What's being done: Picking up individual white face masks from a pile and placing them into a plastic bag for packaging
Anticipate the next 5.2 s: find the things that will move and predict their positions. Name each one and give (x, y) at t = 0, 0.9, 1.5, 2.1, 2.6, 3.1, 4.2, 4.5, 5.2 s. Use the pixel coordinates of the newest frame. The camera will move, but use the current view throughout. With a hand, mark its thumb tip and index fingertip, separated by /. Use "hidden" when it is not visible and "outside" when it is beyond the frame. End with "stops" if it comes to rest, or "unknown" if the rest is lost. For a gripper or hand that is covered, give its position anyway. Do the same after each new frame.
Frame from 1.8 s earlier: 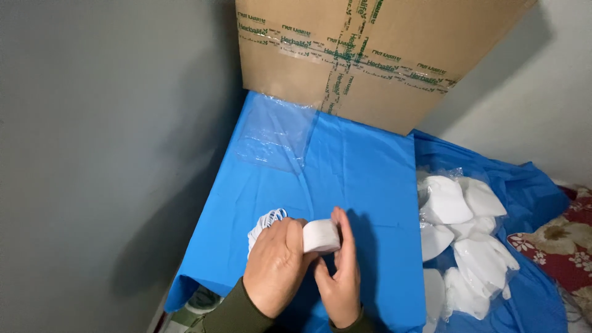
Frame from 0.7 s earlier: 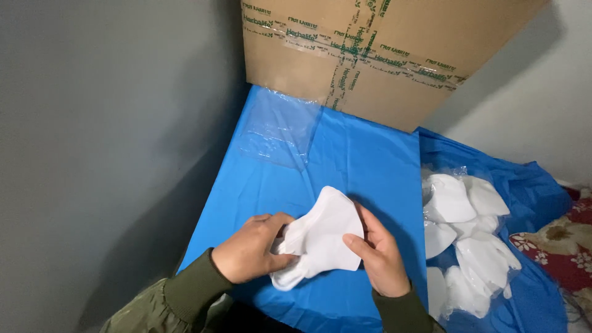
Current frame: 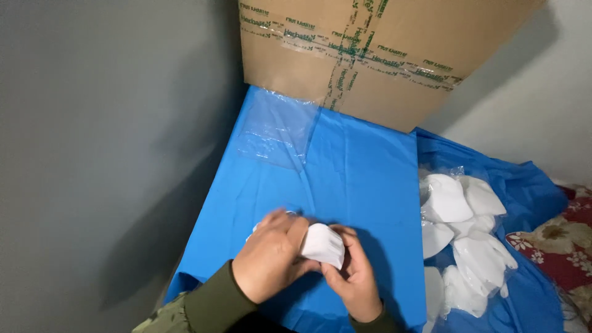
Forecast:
stack of white face masks: (316, 243) (304, 246) (298, 244) (294, 230) (297, 226) (294, 223) (293, 173) (282, 162) (281, 172)
clear plastic bag: (277, 130) (277, 130) (299, 165) (308, 168) (307, 174) (298, 174) (284, 169) (276, 168) (276, 181)
left hand: (320, 263)/(310, 236) (272, 207)/(267, 180) (287, 182)/(284, 181) (288, 183)/(289, 184) (292, 207)/(272, 161) (289, 203)/(279, 180) (268, 212)/(278, 177) (271, 209)/(281, 176) (249, 218)/(255, 177)
right hand: (324, 261)/(329, 230) (325, 249)/(339, 212) (316, 251)/(327, 212) (311, 234)/(304, 212) (316, 227)/(314, 208) (306, 260)/(307, 204) (299, 184)/(280, 166) (288, 177)/(274, 158) (296, 208)/(278, 184)

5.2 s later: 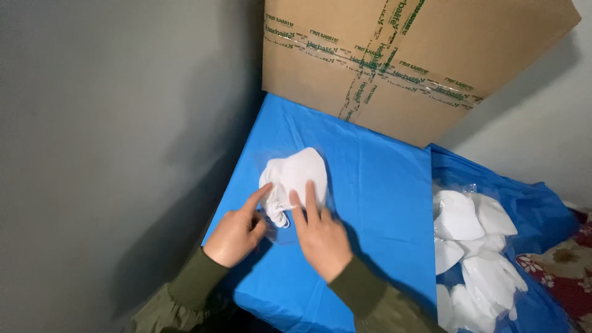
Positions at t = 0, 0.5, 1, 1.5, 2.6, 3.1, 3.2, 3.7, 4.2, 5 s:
stack of white face masks: (296, 180) (314, 193) (312, 197) (317, 203) (329, 212) (333, 211) (335, 210) (332, 209) (328, 206) (345, 249)
clear plastic bag: (293, 190) (312, 194) (312, 199) (315, 207) (327, 217) (332, 217) (334, 216) (331, 209) (328, 206) (343, 248)
left hand: (263, 225)/(270, 184) (307, 230)/(313, 201) (294, 250)/(296, 236) (293, 228)/(294, 197) (303, 247)/(309, 234) (302, 226)/(300, 227) (306, 227)/(300, 226) (308, 279)/(307, 232) (297, 224)/(288, 220) (327, 279)/(336, 263)
right hand: (310, 217)/(293, 193) (319, 238)/(313, 213) (308, 244)/(316, 219) (307, 277)/(300, 248) (346, 283)/(343, 253) (351, 274)/(348, 267) (343, 277)/(344, 252) (352, 245)/(351, 239) (349, 232)/(352, 235) (378, 265)/(382, 227)

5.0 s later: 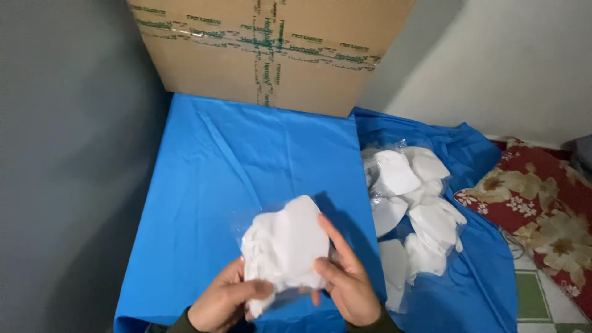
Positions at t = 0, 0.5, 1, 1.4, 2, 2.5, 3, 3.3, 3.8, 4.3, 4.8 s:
stack of white face masks: (287, 248) (474, 179) (443, 196) stops
clear plastic bag: (284, 248) (472, 177) (443, 196) stops
stack of white face masks: (393, 268) (393, 268) (393, 268) (408, 278) (326, 246) (275, 243) (311, 218) (322, 180) (329, 169) (331, 171) (312, 178)
clear plastic bag: (393, 274) (393, 274) (393, 274) (405, 283) (323, 246) (271, 180) (216, 161) (212, 162) (211, 156) stops
white face mask: hidden hidden hidden hidden hidden hidden hidden hidden hidden (334, 158) (307, 185)
left hand: (273, 283)/(284, 263) (258, 271)/(250, 234) (258, 274)/(248, 233) (264, 270)/(255, 232) (309, 254)/(302, 207) (232, 168)/(248, 166) (201, 138)/(158, 108) (257, 218)/(243, 187) (244, 205)/(232, 181) (236, 200)/(221, 172) (240, 217)/(229, 172)
right hand: (319, 257)/(321, 216) (484, 202)/(511, 184) (396, 269)/(420, 268) (407, 274)/(410, 267) (352, 239)/(362, 207) (295, 250)/(304, 213) (339, 214)/(345, 183) (339, 176)/(356, 157) (349, 160)/(361, 144) (355, 164)/(365, 151) (347, 193)/(348, 187)

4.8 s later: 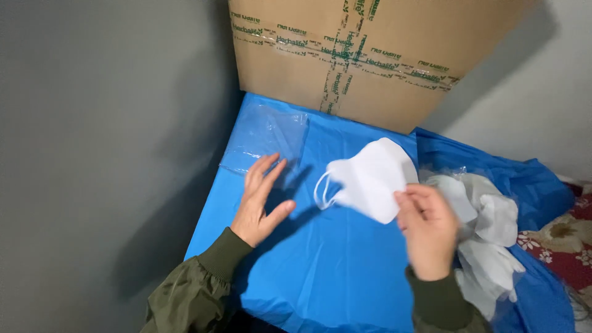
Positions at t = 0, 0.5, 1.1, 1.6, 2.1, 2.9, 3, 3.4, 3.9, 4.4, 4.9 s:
white face mask: (372, 180) (323, 203) (320, 209) (327, 213) (333, 225) (333, 225) hidden hidden hidden hidden hidden
white face mask: hidden hidden hidden hidden (392, 163) (342, 201) (329, 206) (322, 211) stops
left hand: (292, 205)/(285, 162) (284, 210)/(290, 195) (279, 212)/(286, 200) (288, 210)/(284, 200) (283, 202)/(280, 195) (284, 224)/(285, 174) (296, 229)/(287, 179) (284, 216)/(290, 199) (280, 213)/(285, 207) (286, 208)/(282, 194) (283, 206)/(282, 195)
right hand: (398, 198)/(400, 192) (350, 214)/(352, 192) (349, 222)/(341, 207) (398, 195)/(401, 181) (396, 181)/(419, 163) (375, 216)/(376, 200) (359, 221)/(356, 202) (349, 219)/(346, 199) (348, 223)/(338, 211) (398, 181)/(421, 164) (392, 184)/(419, 164)

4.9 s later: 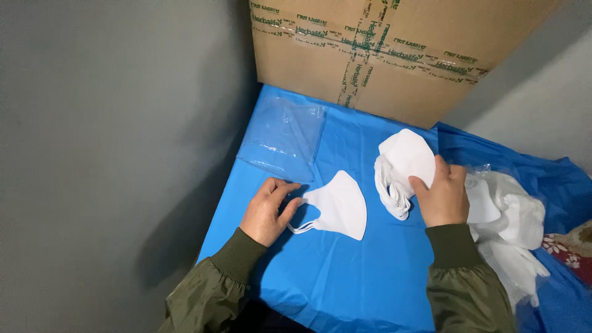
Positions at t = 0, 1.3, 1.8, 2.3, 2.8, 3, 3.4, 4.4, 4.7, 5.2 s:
white face mask: (409, 158) (339, 203) (336, 203) (338, 204) (338, 204) (338, 204) hidden hidden hidden hidden
white face mask: hidden hidden hidden hidden (409, 159) (406, 160) (340, 195) (337, 203) stops
left hand: (300, 198)/(299, 187) (298, 206)/(306, 187) (293, 204)/(302, 193) (302, 202)/(298, 184) (300, 195)/(298, 182) (302, 199)/(301, 182) (308, 211)/(309, 181) (291, 205)/(299, 193) (297, 207)/(299, 192) (301, 196)/(296, 185)
right hand: (411, 179)/(440, 159) (363, 221)/(365, 194) (360, 220)/(357, 202) (420, 179)/(444, 159) (420, 178)/(436, 161) (428, 176)/(431, 172) (366, 219)/(369, 190) (359, 221)/(357, 205) (363, 218)/(359, 204) (415, 174)/(444, 154)

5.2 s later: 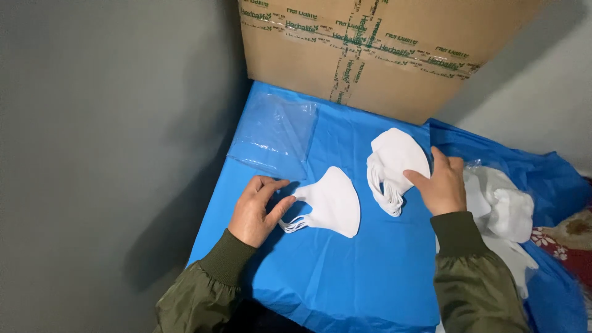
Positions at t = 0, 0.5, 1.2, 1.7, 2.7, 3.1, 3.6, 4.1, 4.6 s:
white face mask: hidden (402, 155) (335, 196) (332, 197) (328, 201) (329, 202) (329, 202) (329, 202) hidden
white face mask: hidden hidden hidden hidden hidden hidden (401, 156) (404, 156) (337, 191)
left hand: (293, 196)/(288, 185) (294, 197)/(288, 185) (294, 206)/(301, 191) (296, 207)/(295, 174) (284, 204)/(291, 187) (294, 203)/(289, 184) (294, 202)/(288, 186) (295, 202)/(290, 180) (296, 207)/(294, 174)
right hand: (407, 171)/(436, 150) (417, 170)/(428, 153) (359, 217)/(365, 184) (360, 220)/(363, 188) (352, 219)/(348, 200) (407, 188)/(410, 171) (404, 173)/(431, 155) (429, 168)/(431, 163) (363, 214)/(367, 181)

